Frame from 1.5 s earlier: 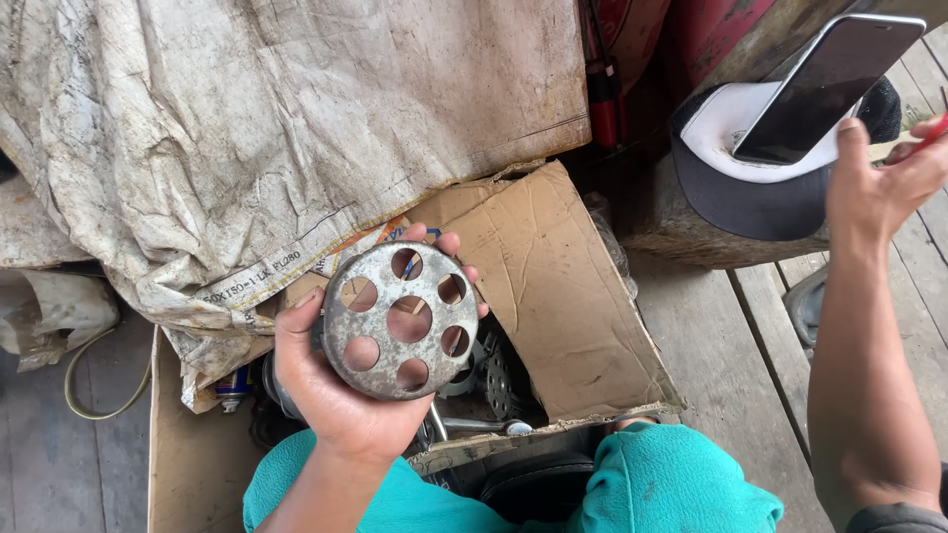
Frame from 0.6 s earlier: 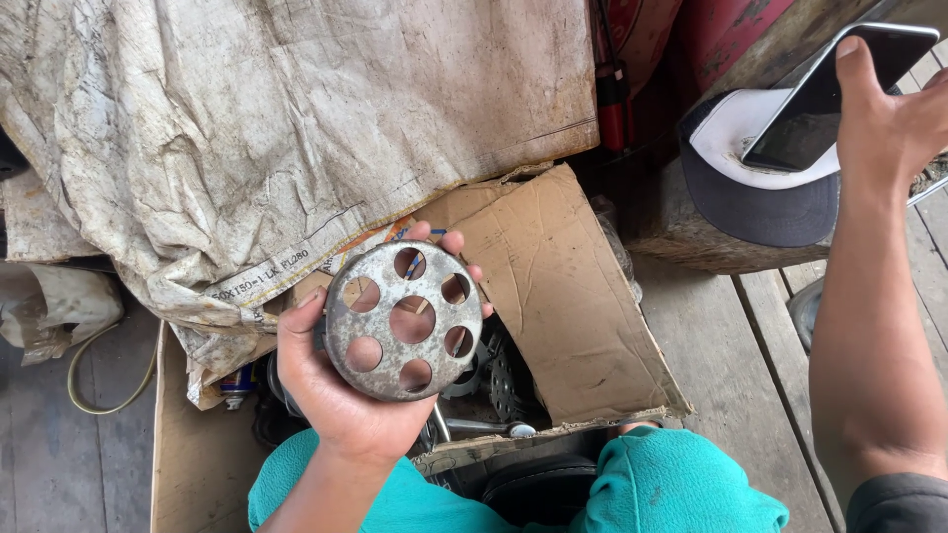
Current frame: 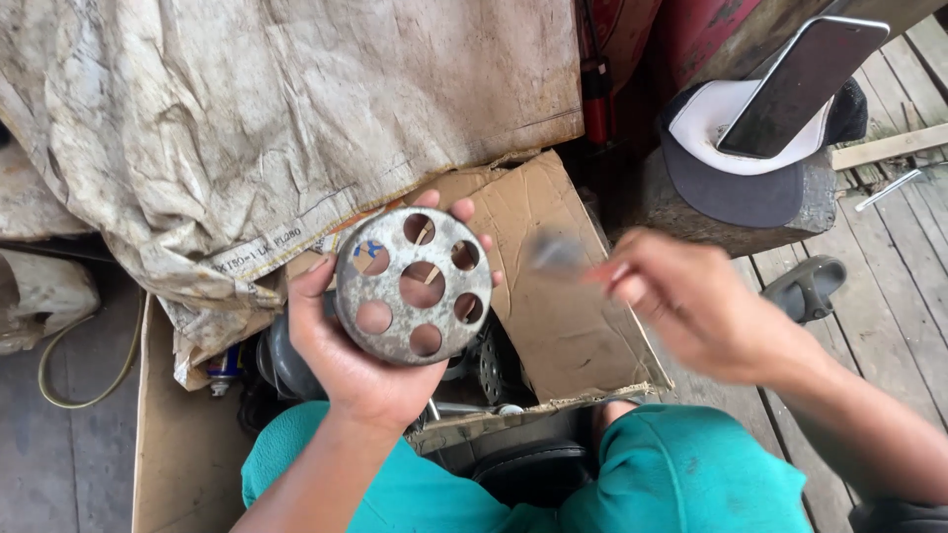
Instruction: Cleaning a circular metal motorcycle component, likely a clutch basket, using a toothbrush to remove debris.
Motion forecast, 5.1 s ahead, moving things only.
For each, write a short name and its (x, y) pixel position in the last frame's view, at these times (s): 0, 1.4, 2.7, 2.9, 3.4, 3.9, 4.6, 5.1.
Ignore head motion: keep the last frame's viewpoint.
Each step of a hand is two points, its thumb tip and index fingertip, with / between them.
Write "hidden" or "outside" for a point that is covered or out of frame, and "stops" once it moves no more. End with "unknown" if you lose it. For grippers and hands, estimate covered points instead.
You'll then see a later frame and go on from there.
round perforated metal clutch bell: (418, 284) (460, 349) (478, 334) (482, 335) (479, 334) (477, 334) stops
red-handled toothbrush: (595, 272) (574, 431) (580, 418) (605, 351) (604, 371) (592, 403) (605, 352) (585, 407)
left hand: (326, 263)/(433, 197) (370, 307)/(485, 252) (400, 294)/(504, 244) (400, 298)/(507, 249) (396, 296)/(504, 246) stops
right hand: (619, 288)/(603, 284) (595, 453)/(619, 466) (617, 424)/(652, 433) (644, 371)/(665, 388) (647, 371)/(686, 386) (628, 413)/(631, 414) (644, 370)/(665, 382) (625, 418)/(643, 417)

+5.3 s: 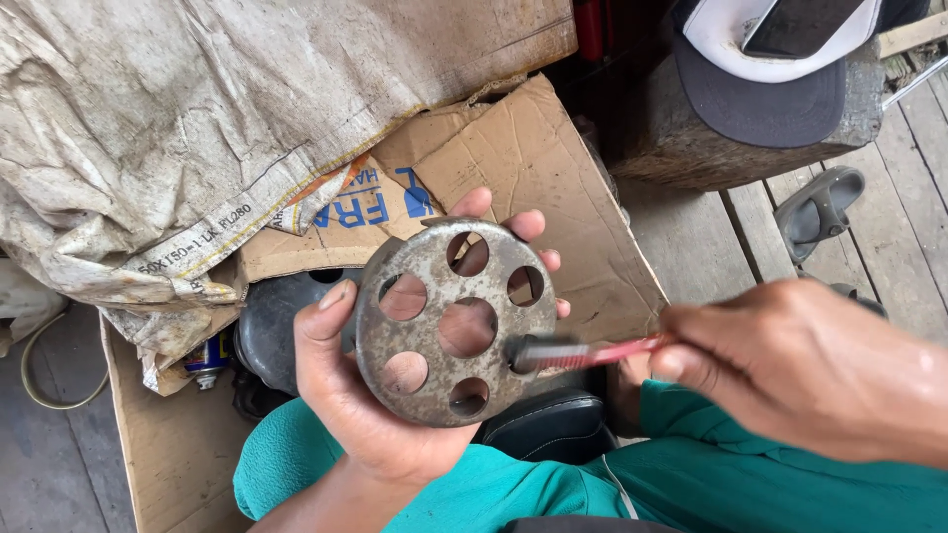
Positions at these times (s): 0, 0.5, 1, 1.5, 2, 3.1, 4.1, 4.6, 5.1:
round perforated metal clutch bell: (459, 324) (459, 331) (460, 329) (460, 328) (448, 320) (440, 312) stops
red-handled toothbrush: (607, 354) (614, 319) (600, 365) (593, 366) (585, 320) (584, 306) (593, 278) (593, 274) (585, 312)
left hand: (342, 291)/(483, 204) (342, 295)/(487, 209) (341, 294)/(484, 208) (343, 294)/(484, 206) (331, 291)/(466, 198) (319, 286)/(458, 191) (313, 290)/(455, 196) (305, 293)/(451, 196) (318, 291)/(456, 195)
right hand: (655, 371)/(695, 377) (664, 342)/(675, 356) (643, 378)/(672, 380) (636, 381)/(678, 390) (627, 346)/(666, 365) (628, 329)/(672, 360) (641, 305)/(671, 338) (635, 309)/(669, 336) (627, 339)/(663, 353)

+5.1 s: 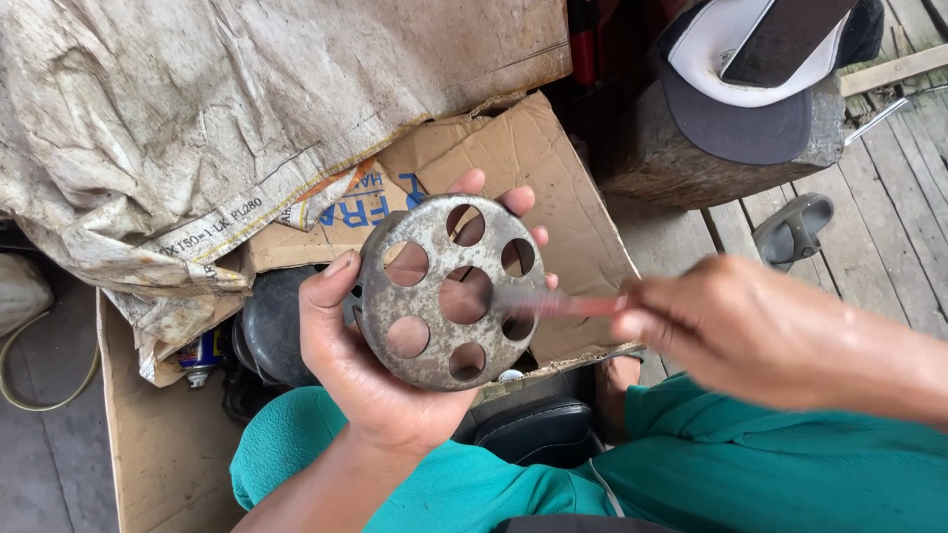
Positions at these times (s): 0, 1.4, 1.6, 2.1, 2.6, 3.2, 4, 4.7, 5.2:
red-handled toothbrush: (582, 306) (575, 343) (574, 333) (584, 291) (572, 336) (580, 316) (567, 363) (570, 332) (568, 353)
left hand: (350, 262)/(474, 185) (359, 259)/(481, 187) (356, 258)/(479, 186) (362, 258)/(483, 186) stops
right hand: (622, 331)/(654, 345) (616, 358)/(633, 374) (611, 352)/(636, 379) (620, 315)/(661, 329) (614, 352)/(629, 376) (614, 335)/(649, 347) (608, 378)/(628, 376) (611, 346)/(636, 370) (613, 367)/(635, 373)

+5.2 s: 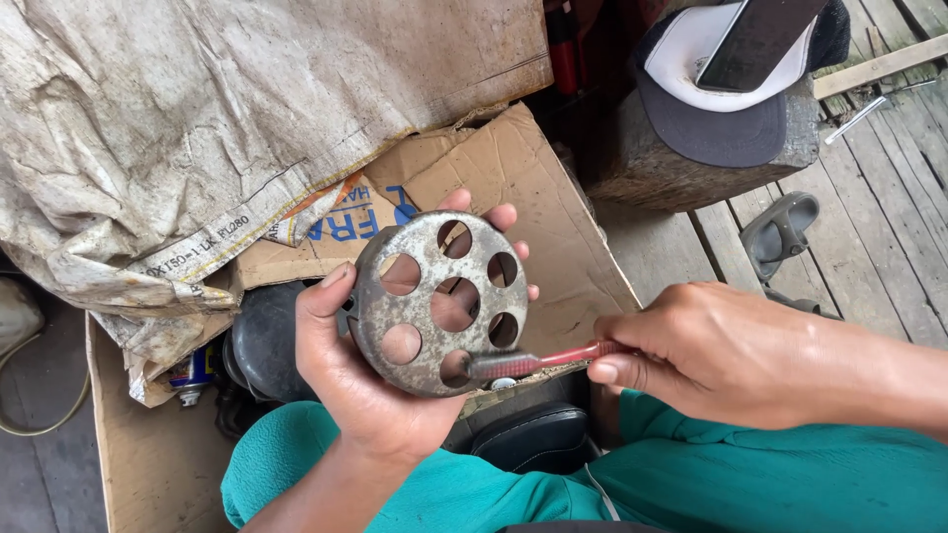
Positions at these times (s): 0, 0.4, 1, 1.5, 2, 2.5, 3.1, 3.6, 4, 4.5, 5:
red-handled toothbrush: (555, 360) (560, 323) (559, 329) (558, 333) (565, 303) (562, 340) (564, 337) (562, 341) (558, 346) (560, 316) (565, 297)
right hand: (599, 373)/(622, 377) (599, 344)/(625, 352) (598, 351)/(623, 371) (594, 355)/(618, 378) (601, 324)/(637, 333) (607, 357)/(625, 386) (605, 356)/(625, 384) (597, 360)/(630, 388) (599, 363)/(623, 387) (595, 344)/(638, 363) (599, 324)/(633, 333)

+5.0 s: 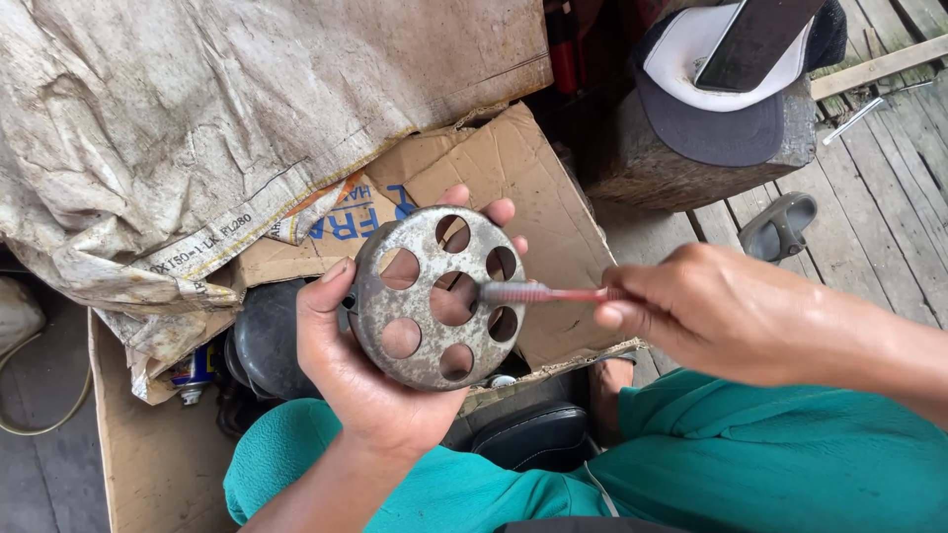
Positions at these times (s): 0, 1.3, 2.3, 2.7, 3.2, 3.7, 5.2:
red-handled toothbrush: (566, 295) (564, 297) (560, 346) (564, 309) (557, 294) (561, 276) (543, 288)
left hand: (344, 269)/(463, 199) (345, 268)/(460, 202) (347, 266)/(458, 196) (344, 258)/(457, 194) (342, 259)/(443, 199) (342, 256)/(440, 200) (339, 250)/(440, 201)
right hand: (600, 321)/(634, 330) (598, 324)/(634, 345) (599, 363)/(625, 391) (597, 332)/(651, 343) (586, 323)/(641, 339) (590, 304)/(622, 326) (574, 314)/(638, 324)

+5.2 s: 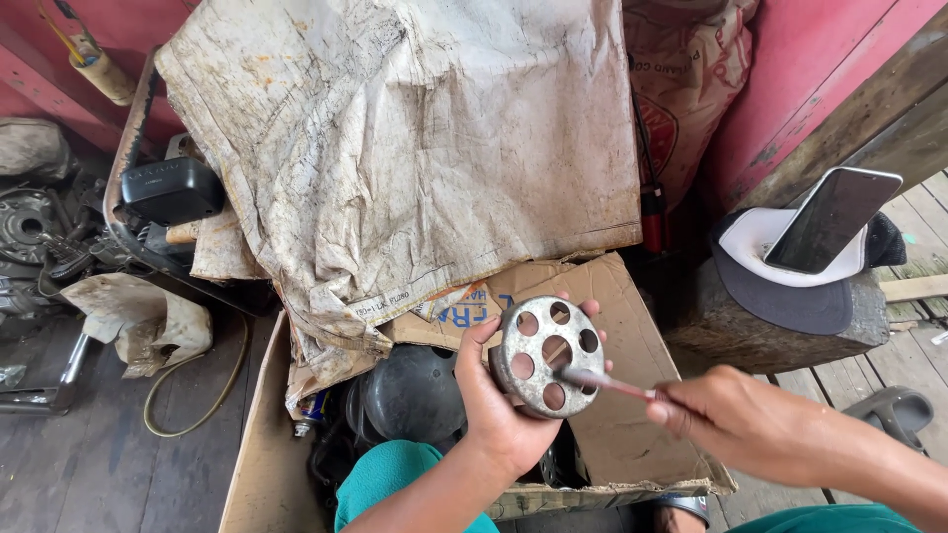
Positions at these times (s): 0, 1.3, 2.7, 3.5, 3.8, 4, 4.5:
round perforated metal clutch bell: (550, 355) (539, 384) (532, 398) (576, 363) stops
red-handled toothbrush: (624, 388) (631, 390) (618, 410) (653, 403) (646, 401) (642, 383) (642, 376)
left hand: (496, 318)/(564, 302) (488, 345)/(553, 330) (461, 365)/(526, 340) (523, 323)/(585, 315) (519, 322)/(580, 313) (512, 322)/(570, 311) (514, 320)/(581, 308)
right hand: (648, 413)/(703, 435) (651, 419)/(692, 442) (645, 442)/(682, 475) (670, 429)/(722, 452) (673, 431)/(685, 445) (667, 401)/(695, 438) (667, 397)/(717, 424)

